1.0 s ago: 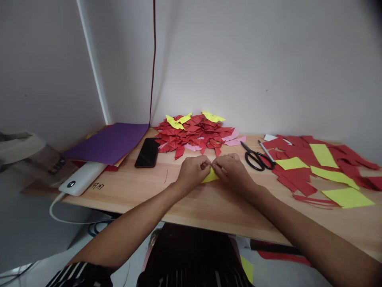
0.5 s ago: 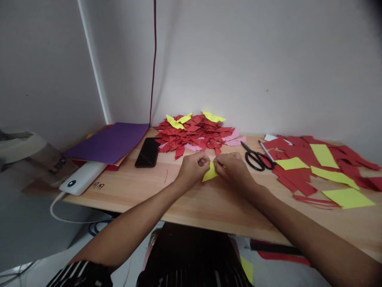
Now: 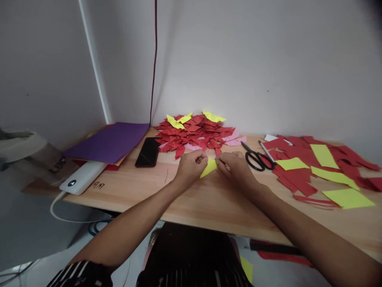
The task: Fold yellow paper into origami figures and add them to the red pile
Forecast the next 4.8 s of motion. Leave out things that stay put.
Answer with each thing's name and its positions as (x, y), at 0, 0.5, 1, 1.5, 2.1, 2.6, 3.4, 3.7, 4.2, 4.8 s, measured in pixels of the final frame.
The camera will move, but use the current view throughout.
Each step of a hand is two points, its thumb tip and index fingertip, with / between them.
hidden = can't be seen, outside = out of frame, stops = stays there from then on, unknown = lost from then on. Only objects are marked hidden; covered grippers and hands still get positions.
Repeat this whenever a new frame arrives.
folded yellow paper: (209, 167) (207, 161) (209, 164) (212, 170) (213, 172) (213, 172) (220, 163) (220, 163) (215, 171) (218, 167)
left hand: (206, 160)/(206, 164) (201, 154)/(202, 159) (203, 158)/(204, 162) (207, 163)/(209, 167) (209, 166)/(208, 173) (209, 166)/(208, 172) (207, 164)/(205, 171) (206, 164)/(205, 168) (211, 165)/(207, 171) (208, 166)/(204, 172)
right hand: (219, 163)/(220, 169) (222, 158)/(224, 165) (226, 154)/(220, 153) (216, 162)/(216, 168) (215, 164)/(217, 170) (215, 163)/(216, 170) (225, 155)/(225, 161) (225, 155)/(226, 161) (216, 162)/(216, 168) (221, 157)/(222, 164)

